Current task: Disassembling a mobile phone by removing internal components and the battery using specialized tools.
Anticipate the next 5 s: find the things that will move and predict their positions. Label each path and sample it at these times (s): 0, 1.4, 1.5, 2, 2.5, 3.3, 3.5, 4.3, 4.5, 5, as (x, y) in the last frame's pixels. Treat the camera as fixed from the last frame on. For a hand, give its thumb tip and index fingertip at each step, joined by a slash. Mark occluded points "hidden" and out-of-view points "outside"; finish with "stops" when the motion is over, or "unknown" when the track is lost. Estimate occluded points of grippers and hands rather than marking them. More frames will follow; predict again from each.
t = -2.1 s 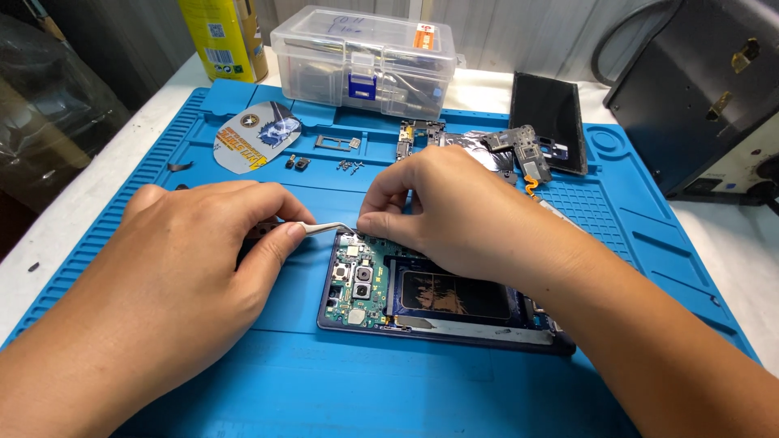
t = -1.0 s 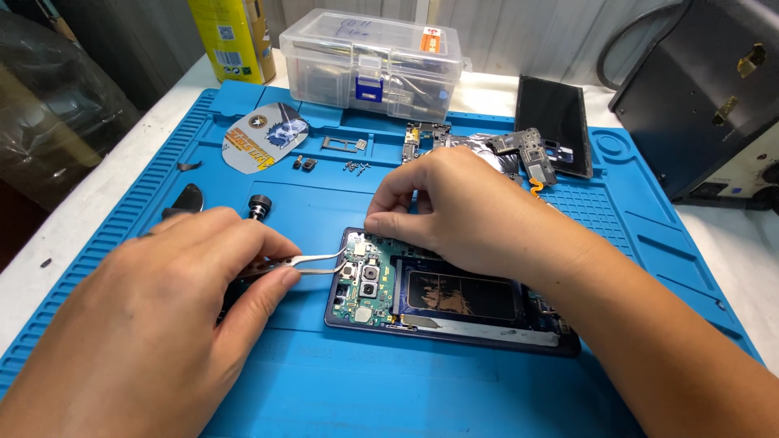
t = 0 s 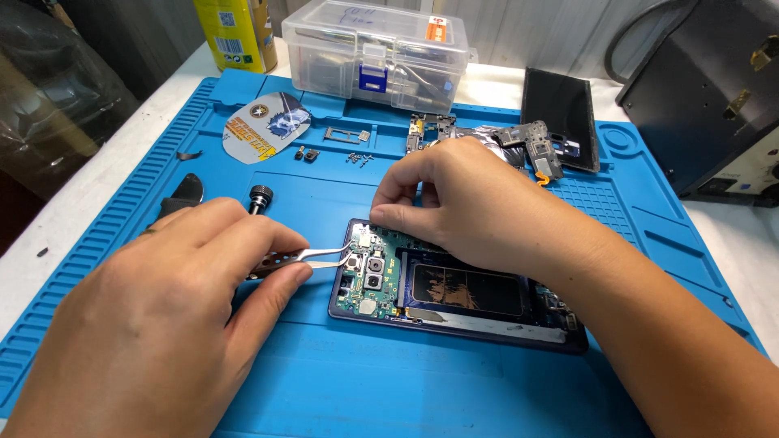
curved metal tweezers: (280, 259) (285, 261) (278, 261) (294, 255) (284, 259) (264, 325) (285, 314) (269, 279) (285, 284) (268, 282)
green phone motherboard: (379, 262) (379, 262) (379, 262) (386, 253) (385, 251) (385, 248) (386, 250) (386, 244) (387, 242) (389, 239)
left hand: (288, 287)/(286, 265) (294, 283)/(294, 265) (298, 281)/(295, 268) (303, 276)/(300, 260) (298, 278)/(291, 266) (311, 327)/(285, 347) (314, 318)/(283, 356) (349, 309)/(321, 279) (350, 299)/(338, 278) (343, 302)/(329, 288)
right hand: (377, 222)/(380, 221) (418, 254)/(399, 229) (417, 252)/(399, 231) (420, 249)/(402, 229) (416, 251)/(401, 228) (416, 249)/(403, 227) (416, 249)/(403, 227) (419, 246)/(403, 225) (425, 242)/(406, 219) (508, 255)/(493, 223)

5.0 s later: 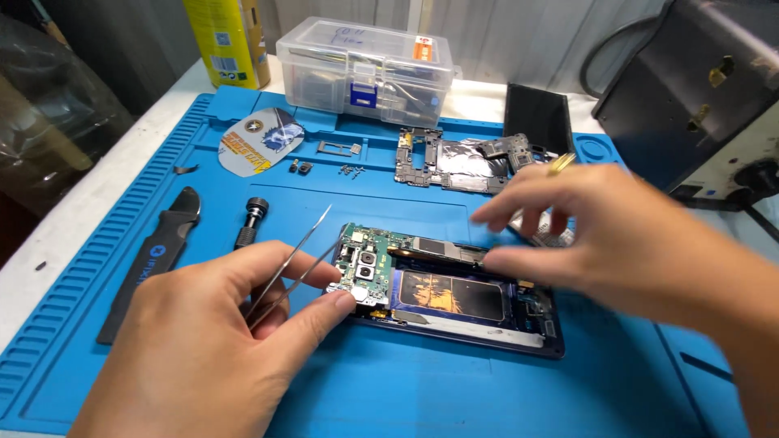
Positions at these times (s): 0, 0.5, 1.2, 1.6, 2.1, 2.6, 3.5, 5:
curved metal tweezers: (268, 292) (267, 293) (190, 263) hidden hidden hidden (176, 288) (176, 288)
green phone motherboard: (383, 249) (395, 239) (411, 218) (424, 211) (422, 190) (416, 202) (499, 191) (497, 158)
left hand: (340, 311)/(327, 297) (350, 310)/(339, 293) (200, 267)/(198, 221) (366, 206)/(380, 204) (350, 175)/(371, 175) (364, 172)/(380, 173) (436, 160)/(451, 154) (330, 276)/(363, 268)
right hand: (498, 262)/(483, 232) (477, 275)/(473, 262) (488, 233)/(483, 217) (500, 223)/(486, 209) (606, 135)/(510, 173) (514, 233)/(485, 206) (563, 230)/(559, 203) (531, 204)/(524, 161)

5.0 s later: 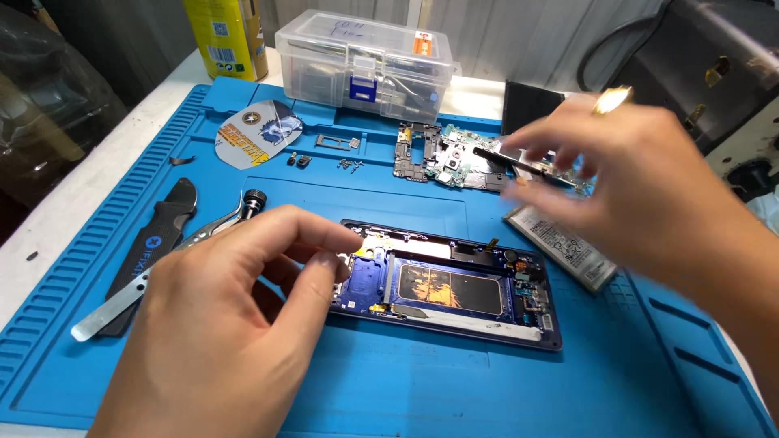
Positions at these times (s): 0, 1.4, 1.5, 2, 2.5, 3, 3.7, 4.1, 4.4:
blue phone chassis: (441, 287) (434, 305) (444, 304) (455, 314) (441, 296) (444, 270) (428, 294) (424, 287) (422, 289)
left hand: (318, 270)/(351, 262) (348, 232)/(368, 224) (350, 239)/(369, 231) (357, 225)/(376, 228) (355, 203)/(375, 219) (383, 245)/(415, 223) (234, 166)/(295, 144) (169, 250)/(185, 224) (184, 248)/(174, 247)
right hand: (518, 200)/(512, 158) (403, 296)/(413, 201) (376, 252)/(392, 174) (363, 200)/(379, 156) (479, 199)/(454, 179) (512, 262)/(567, 177) (430, 357)/(438, 249) (429, 346)/(435, 240) (428, 346)/(435, 251)

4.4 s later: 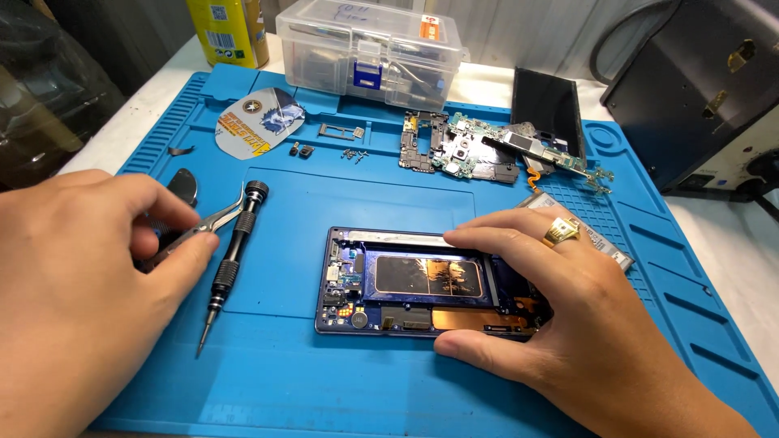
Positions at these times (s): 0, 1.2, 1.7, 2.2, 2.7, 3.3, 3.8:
black precision screwdriver: (230, 263) (254, 174) (294, 174) (301, 175) (298, 173) (300, 172) (292, 181)
left hand: (187, 238)/(177, 237) (293, 246)/(271, 262) (296, 245)/(274, 238) (295, 242)/(272, 211) (299, 242)/(270, 186) (308, 239)/(271, 146) (320, 239)/(268, 114)
right hand: (439, 343)/(448, 244) (443, 345)/(451, 259) stops

